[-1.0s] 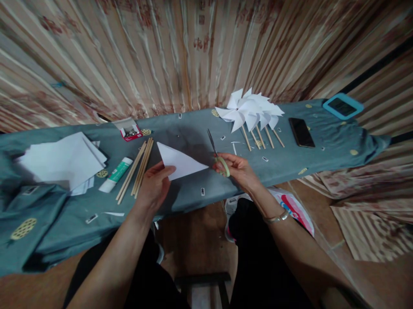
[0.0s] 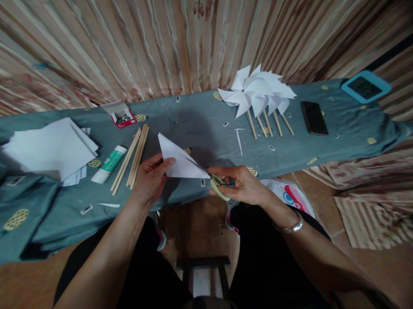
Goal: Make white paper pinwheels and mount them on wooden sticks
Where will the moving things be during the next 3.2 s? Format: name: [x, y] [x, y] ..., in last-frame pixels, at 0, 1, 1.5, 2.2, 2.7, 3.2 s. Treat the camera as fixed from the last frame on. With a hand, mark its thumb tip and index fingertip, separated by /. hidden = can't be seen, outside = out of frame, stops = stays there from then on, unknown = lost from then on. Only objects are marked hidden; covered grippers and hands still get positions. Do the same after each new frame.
creased white paper square: [178, 161] [183, 169] [188, 173] [194, 176] [196, 175] [187, 154]
scissors with pale green handles: [210, 178] [211, 180] [212, 180] [211, 179] [213, 178] [242, 146]
left hand: [179, 159]/[176, 154] [184, 165]/[182, 160] [188, 169]/[187, 164] [193, 172]/[192, 168] [196, 171]/[194, 166] [182, 153]/[183, 151]
right hand: [209, 192]/[205, 179] [208, 195]/[205, 179] [211, 192]/[205, 179] [218, 186]/[205, 179] [218, 184]/[208, 176] [246, 154]/[250, 144]

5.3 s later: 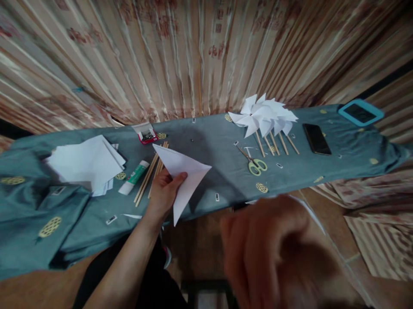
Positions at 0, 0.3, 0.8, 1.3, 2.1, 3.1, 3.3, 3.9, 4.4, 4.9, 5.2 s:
creased white paper square: [185, 173] [191, 179] [195, 176] [196, 170] [194, 163] [188, 155] [185, 154] [166, 147] [165, 146] [171, 148] [171, 148]
scissors with pale green handles: [251, 161] [251, 161] [251, 161] [251, 161] [251, 161] [251, 160] [251, 160] [216, 175] [198, 196] stops
left hand: [191, 174]/[185, 169] [196, 180]/[189, 171] [199, 173]/[192, 165] [192, 164]/[189, 158] unknown

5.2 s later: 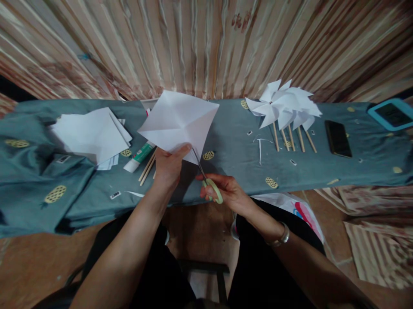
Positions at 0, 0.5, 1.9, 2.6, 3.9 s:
creased white paper square: [181, 126] [181, 127] [184, 129] [189, 132] [192, 135]
left hand: [194, 144]/[186, 139] [192, 144]/[182, 146] [195, 148]/[180, 153] [197, 152]/[190, 147] [199, 155]/[192, 145]

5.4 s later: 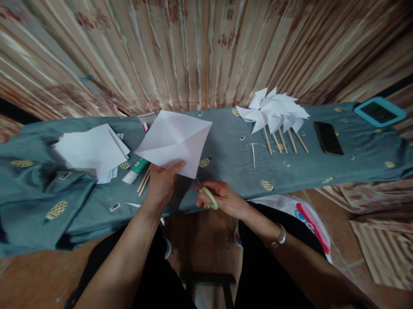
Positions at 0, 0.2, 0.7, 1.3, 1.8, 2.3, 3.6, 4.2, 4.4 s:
creased white paper square: [177, 143] [168, 141] [192, 158] [186, 158] [208, 172] [208, 154] [181, 142] stops
scissors with pale green handles: [202, 188] [209, 195] [252, 156] [245, 186] [242, 164] [242, 157] [212, 190] stops
left hand: [189, 161]/[180, 153] [181, 158]/[171, 144] [193, 169]/[186, 159] [186, 165]/[175, 154] [207, 179]/[197, 167] [203, 164]/[205, 156] [170, 149]/[176, 142] stops
right hand: [196, 196]/[194, 195] [208, 210]/[203, 204] [247, 162]/[240, 160] [246, 202]/[236, 192] [232, 181]/[233, 169] [227, 167]/[231, 162] [205, 200]/[203, 197] stops

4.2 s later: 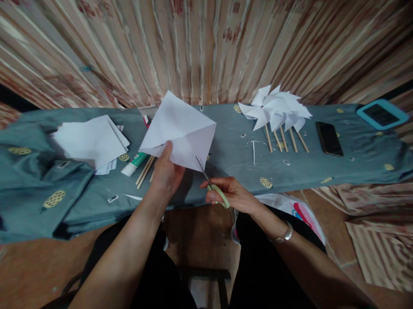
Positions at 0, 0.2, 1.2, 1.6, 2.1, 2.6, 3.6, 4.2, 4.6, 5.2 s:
creased white paper square: [180, 136] [179, 136] [182, 139] [184, 140] [185, 141] [187, 143] [192, 146] [190, 147] [190, 148] [178, 142]
left hand: [170, 142]/[173, 133] [170, 142]/[174, 134] [173, 144]/[174, 135] [174, 145]/[178, 137] [175, 147]/[179, 140] [177, 149]/[181, 142] [182, 152]/[187, 148] [181, 153]/[185, 147] [181, 154]/[186, 146] [168, 148]/[172, 138]
right hand: [206, 196]/[201, 192] [205, 196]/[201, 191] [205, 197]/[201, 190] [204, 195]/[201, 189] [203, 196]/[200, 188] [202, 195]/[200, 187] [203, 191]/[204, 190] [201, 192]/[203, 191] [201, 193]/[205, 193] [206, 208]/[205, 198]

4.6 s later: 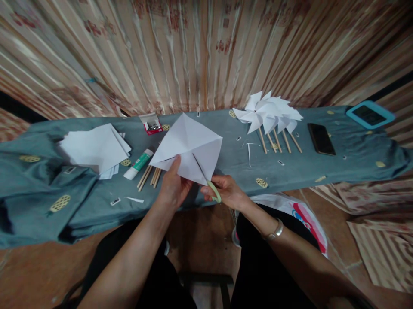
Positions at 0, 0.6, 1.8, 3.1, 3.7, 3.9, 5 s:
creased white paper square: [188, 151] [176, 146] [212, 153] [172, 137] [177, 137] stops
scissors with pale green handles: [206, 180] [209, 188] [246, 148] [206, 183] stops
left hand: [179, 157]/[184, 150] [167, 152]/[171, 142] [211, 171]/[212, 163] [180, 148]/[166, 138] [184, 150]/[173, 141] [186, 149]/[176, 143] [187, 149]/[173, 139]
right hand: [198, 192]/[203, 193] [203, 207]/[203, 198] [230, 154]/[234, 149] [199, 195]/[198, 194] stops

